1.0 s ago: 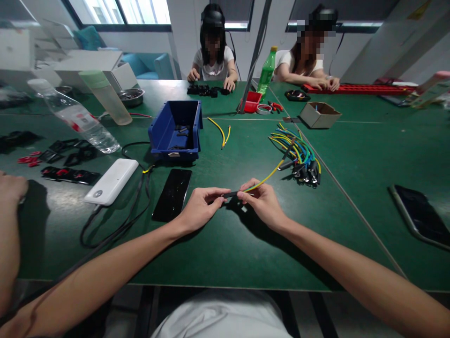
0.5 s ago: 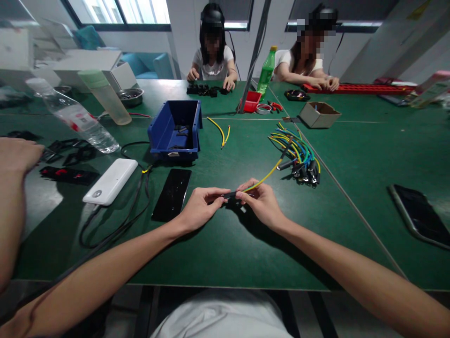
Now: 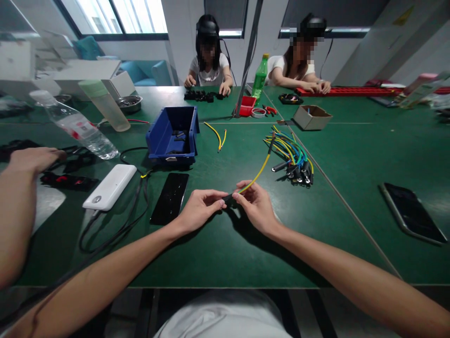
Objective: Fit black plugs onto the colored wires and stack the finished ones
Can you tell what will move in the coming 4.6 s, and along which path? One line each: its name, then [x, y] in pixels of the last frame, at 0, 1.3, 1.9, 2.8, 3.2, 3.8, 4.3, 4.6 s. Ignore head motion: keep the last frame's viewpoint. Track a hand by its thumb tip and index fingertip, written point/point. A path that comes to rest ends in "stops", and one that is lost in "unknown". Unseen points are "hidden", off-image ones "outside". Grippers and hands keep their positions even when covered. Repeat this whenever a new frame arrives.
yellow-green wire with black plug: [259, 174] [289, 140] [317, 120] [311, 136] [305, 144] [303, 147] stops
left hand: [228, 204]/[230, 196] [183, 150]/[185, 144] [180, 152]/[185, 149] stops
right hand: [234, 195]/[237, 188] [274, 159]/[282, 137] [292, 147]/[305, 127] [307, 152]/[311, 142] [306, 160]/[306, 150] [306, 160]/[304, 152] [308, 162]/[304, 154] [306, 160]/[303, 156]

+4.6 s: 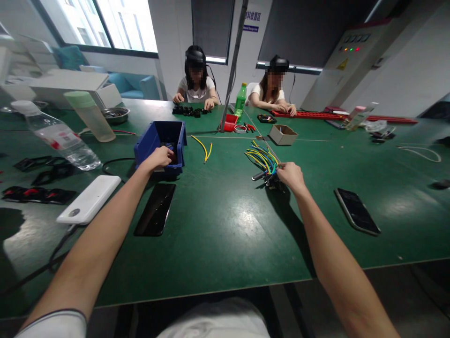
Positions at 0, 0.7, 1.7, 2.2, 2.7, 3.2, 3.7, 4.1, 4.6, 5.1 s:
long thick yellow wire: [202, 145] [202, 145] [202, 145] [202, 146] [203, 145] [215, 149] [228, 150] [233, 154] [227, 155] [230, 158]
black plug: hidden hidden hidden hidden hidden hidden hidden hidden [162, 144] [177, 181]
left hand: [167, 163]/[175, 162] [168, 163]/[175, 161] [170, 162]/[177, 159] [172, 164]/[177, 160] [171, 163]/[178, 160] [170, 163]/[176, 160] [171, 160]/[175, 157] [172, 155]/[172, 156] [164, 143]/[164, 144] [178, 181]/[180, 180]
right hand: [279, 170]/[277, 166] [247, 171]/[243, 167] [200, 154]/[206, 155] [201, 157]/[207, 157] [207, 156]/[210, 163] [218, 161]/[225, 168] [225, 172]/[230, 178] [227, 178]/[230, 182] [227, 182]/[229, 185] [227, 183]/[228, 185]

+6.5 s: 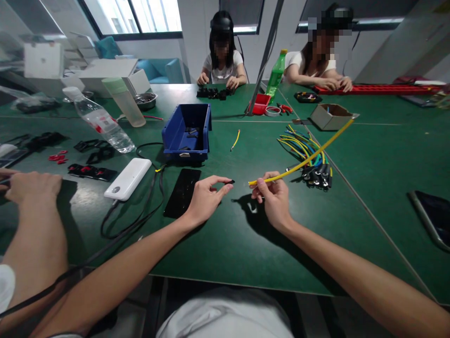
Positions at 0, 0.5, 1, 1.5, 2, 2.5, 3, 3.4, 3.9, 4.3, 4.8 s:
long thick yellow wire: [309, 158] [312, 159] [315, 159] [318, 158] [318, 157] [311, 157] [304, 159] [307, 162] [296, 162] [293, 161] [302, 162]
black plug: [229, 182] [233, 190] [233, 189] [233, 191] stops
left hand: [233, 186]/[233, 184] [235, 193]/[237, 190] [236, 194]/[237, 191] [236, 195]/[237, 191] stops
right hand: [258, 178]/[263, 183] [253, 184]/[259, 186] [254, 184]/[260, 187] [253, 186]/[260, 188] [252, 187]/[257, 189] [250, 188]/[256, 189] [249, 188]/[253, 190] stops

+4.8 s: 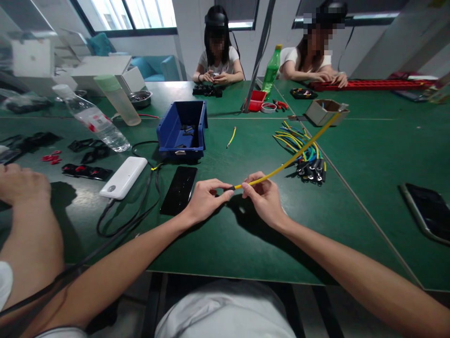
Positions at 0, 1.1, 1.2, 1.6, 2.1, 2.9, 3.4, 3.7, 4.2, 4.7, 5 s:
long thick yellow wire: [295, 157] [277, 159] [278, 159] [279, 160] [263, 165] [267, 164] [267, 164] [267, 163] stops
right hand: [242, 184]/[246, 185] [239, 183]/[244, 184] [238, 183]/[244, 184] [236, 186]/[242, 187] [244, 177]/[248, 176] stops

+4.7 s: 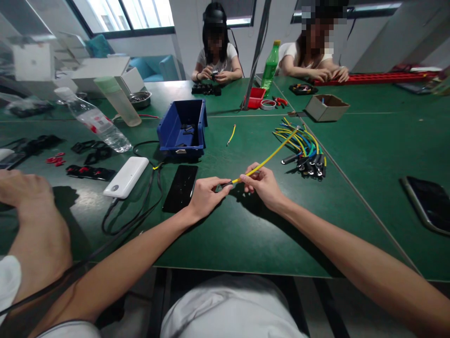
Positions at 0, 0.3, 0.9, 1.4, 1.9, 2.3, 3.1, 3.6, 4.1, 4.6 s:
long thick yellow wire: [268, 160] [268, 156] [268, 152] [264, 150] [272, 144] [297, 128] [327, 128] [314, 136] [314, 137] hidden
black plug: [226, 184] [227, 183] [230, 182] [235, 186] [243, 182] [266, 166] hidden hidden hidden hidden
left hand: [232, 188]/[232, 183] [232, 188]/[232, 182] [232, 188]/[233, 181] [235, 193]/[238, 185] [234, 191]/[237, 189] [220, 193]/[234, 186] [226, 187]/[234, 179] [231, 195]/[232, 192] [232, 196]/[235, 195] [230, 195]/[237, 191]
right hand: [240, 176]/[247, 175] [241, 174]/[246, 173] [247, 170]/[250, 162] [249, 169]/[251, 156] [258, 163]/[260, 147] [282, 146]/[283, 134] [326, 139]/[326, 136] [317, 146]/[318, 144] [315, 146]/[319, 146] [299, 143]/[299, 140]

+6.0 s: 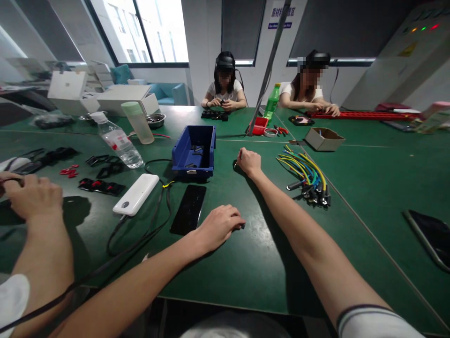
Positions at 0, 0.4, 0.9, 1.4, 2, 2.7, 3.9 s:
short yellow-green wire: [238, 157] [240, 157] [245, 154] [260, 162] [267, 199] [273, 197] [269, 194]
black plug: [240, 225] [239, 229] [236, 222] [235, 222] [235, 214] [235, 212] [235, 203]
left hand: [239, 225]/[245, 226] [237, 226]/[244, 229] [238, 218]/[241, 220] [238, 217]/[242, 219] [236, 212]/[241, 215] [235, 214]/[236, 211] [235, 206]/[236, 205]
right hand: [240, 153]/[243, 155] [239, 155]/[245, 158] [246, 149]/[246, 156] [260, 158]/[266, 156] [288, 183]/[274, 185] [281, 191]/[275, 191] [291, 187]/[298, 186]

